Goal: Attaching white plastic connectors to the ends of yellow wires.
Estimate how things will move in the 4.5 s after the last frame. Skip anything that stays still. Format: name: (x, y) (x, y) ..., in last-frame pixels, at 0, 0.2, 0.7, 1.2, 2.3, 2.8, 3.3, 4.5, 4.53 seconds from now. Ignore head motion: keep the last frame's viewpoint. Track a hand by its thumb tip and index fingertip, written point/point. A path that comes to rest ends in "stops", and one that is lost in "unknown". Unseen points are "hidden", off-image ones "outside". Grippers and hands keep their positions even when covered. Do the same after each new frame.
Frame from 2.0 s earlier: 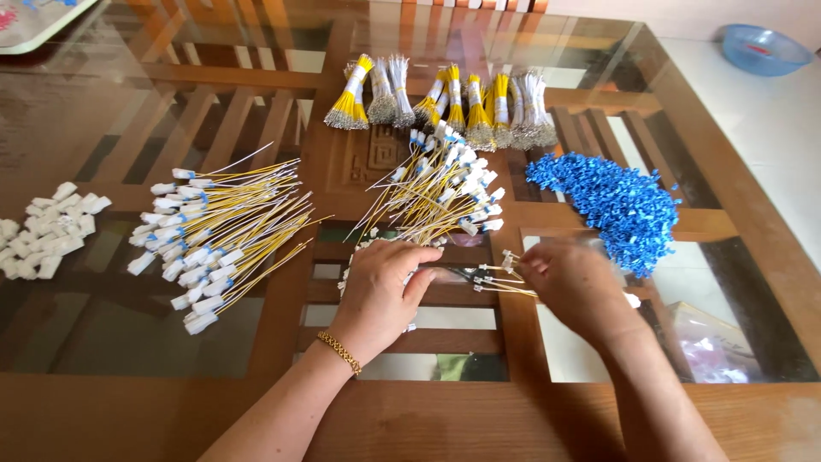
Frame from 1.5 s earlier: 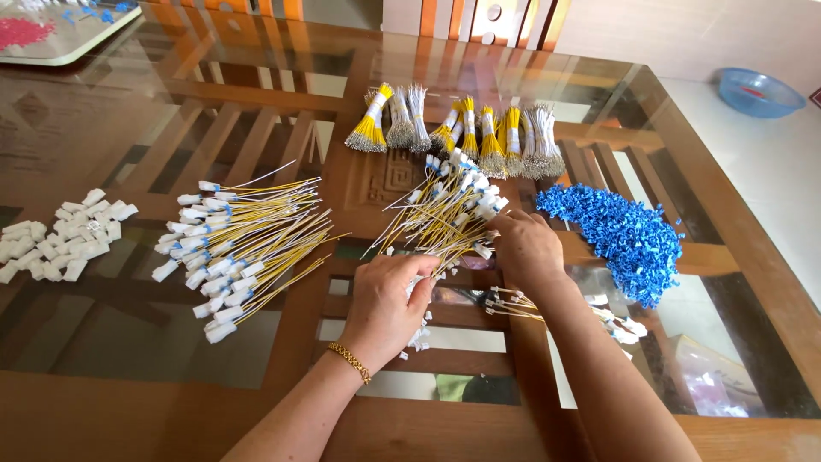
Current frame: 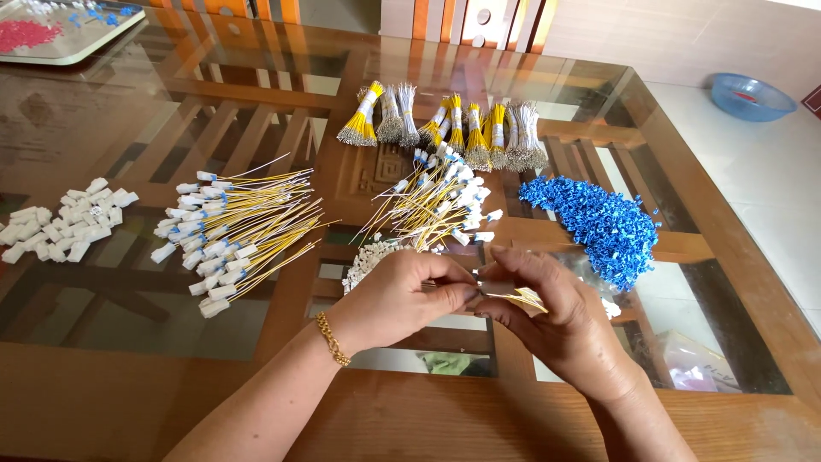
yellow and white wire pair with white plug: (477, 291) (474, 288) (473, 284) (472, 271) (440, 272) (452, 263) (469, 266) (464, 277) (464, 278)
left hand: (468, 297)/(470, 293) (463, 289)/(469, 290) (468, 298)/(471, 290) (419, 275)/(421, 275) (421, 270)/(423, 264) (431, 263)/(431, 259) (435, 268)/(431, 265) (441, 279)/(448, 272) (441, 279)/(449, 272)
right hand: (488, 309)/(500, 258) (491, 304)/(500, 260) (496, 296)/(506, 240) (541, 276)/(548, 232) (450, 279)/(443, 278) (461, 274)/(460, 270) (473, 265)/(468, 274) (468, 283)/(468, 284) (468, 283)/(468, 284)

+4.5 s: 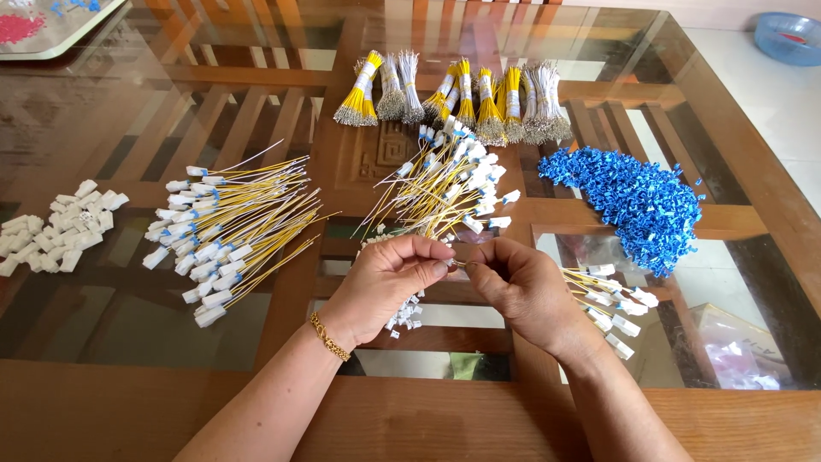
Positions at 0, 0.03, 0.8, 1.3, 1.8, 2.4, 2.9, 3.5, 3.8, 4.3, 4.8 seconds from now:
yellow and white wire pair with white plug: hidden hidden hidden hidden (493, 203) (476, 253) (445, 244) (449, 249) (450, 251) (478, 237) (476, 241)
left hand: (441, 267)/(449, 259) (441, 267)/(450, 259) (453, 276)/(461, 269) (414, 233)/(421, 218) (437, 241)/(427, 201) (417, 252)/(418, 248) (435, 257)/(435, 253) (428, 250)/(432, 243) (434, 252)/(434, 245) (452, 253)/(451, 240) (449, 254)/(448, 248)
right hand: (472, 270)/(472, 270) (472, 270)/(472, 271) (476, 275)/(478, 275) (528, 230)/(529, 227) (518, 211)/(517, 202) (541, 264)/(537, 243) (455, 250)/(452, 245) (464, 255)/(459, 254) (465, 260)/(460, 253) (490, 240)/(493, 244) (490, 246)/(488, 252)

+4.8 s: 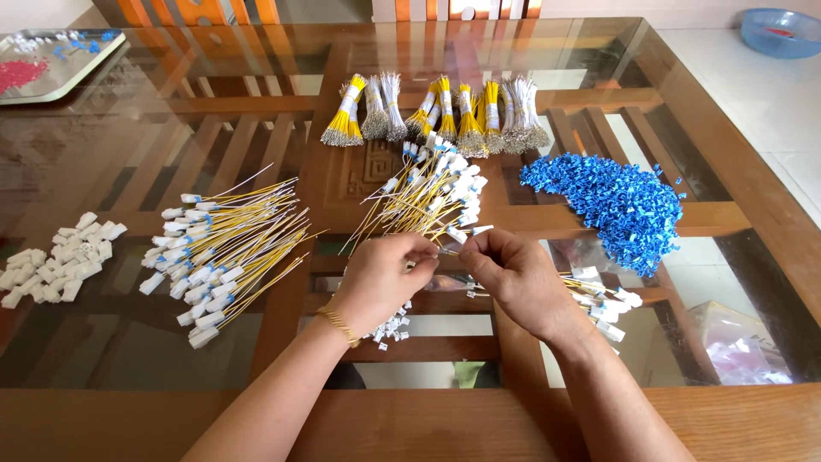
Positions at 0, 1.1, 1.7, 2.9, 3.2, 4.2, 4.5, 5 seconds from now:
yellow and white wire pair with white plug: (454, 252) (441, 273) (441, 274) hidden hidden hidden hidden hidden
yellow and white wire pair with white plug: hidden hidden hidden hidden (444, 205) (453, 253) (420, 266) (425, 262)
small white plastic connector: (435, 254) (427, 271) (433, 275) hidden hidden hidden hidden hidden
left hand: (431, 266)/(429, 260) (420, 277)/(430, 264) (426, 282)/(434, 270) (397, 247)/(401, 230) (399, 249)/(403, 233) (399, 263)/(407, 256) (408, 273)/(412, 269) (402, 268)/(410, 259)
right hand: (467, 255)/(466, 261) (451, 273)/(451, 282) (444, 278)/(446, 284) (476, 206)/(477, 195) (468, 208)/(459, 192) (501, 261)/(501, 220) (423, 274)/(423, 263) (435, 267)/(433, 266)

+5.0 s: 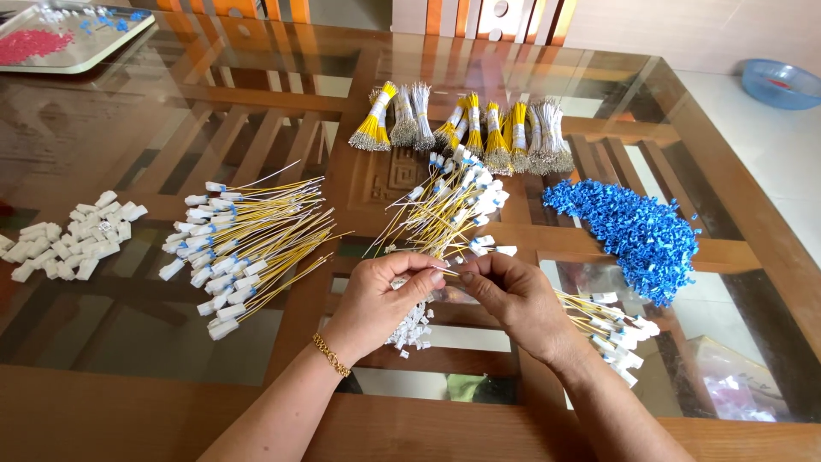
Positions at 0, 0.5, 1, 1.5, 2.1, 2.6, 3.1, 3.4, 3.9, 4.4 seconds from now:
yellow and white wire pair with white plug: (453, 273) (460, 272) (497, 261) (476, 274) (474, 286) (473, 287) (469, 291) (471, 290) (532, 299) hidden
small white plastic connector: hidden hidden hidden (459, 268) (461, 281) (463, 285) (462, 287) (468, 288) hidden hidden
left hand: (435, 278)/(442, 269) (448, 272)/(446, 267) (459, 262)/(459, 258) (450, 269)/(452, 264) (452, 280)/(465, 276) (452, 284)/(463, 278) (456, 287)/(464, 283) (455, 285)/(464, 280) (415, 242)/(421, 232) (414, 239)/(413, 215)
right hand: (467, 280)/(463, 278) (478, 280)/(475, 272) (509, 260)/(509, 266) (492, 273)/(484, 281) (485, 284)/(483, 294) (486, 289)/(485, 295) (480, 296)/(482, 303) (482, 292)/(481, 297) (511, 269)/(519, 263) (483, 227)/(485, 217)

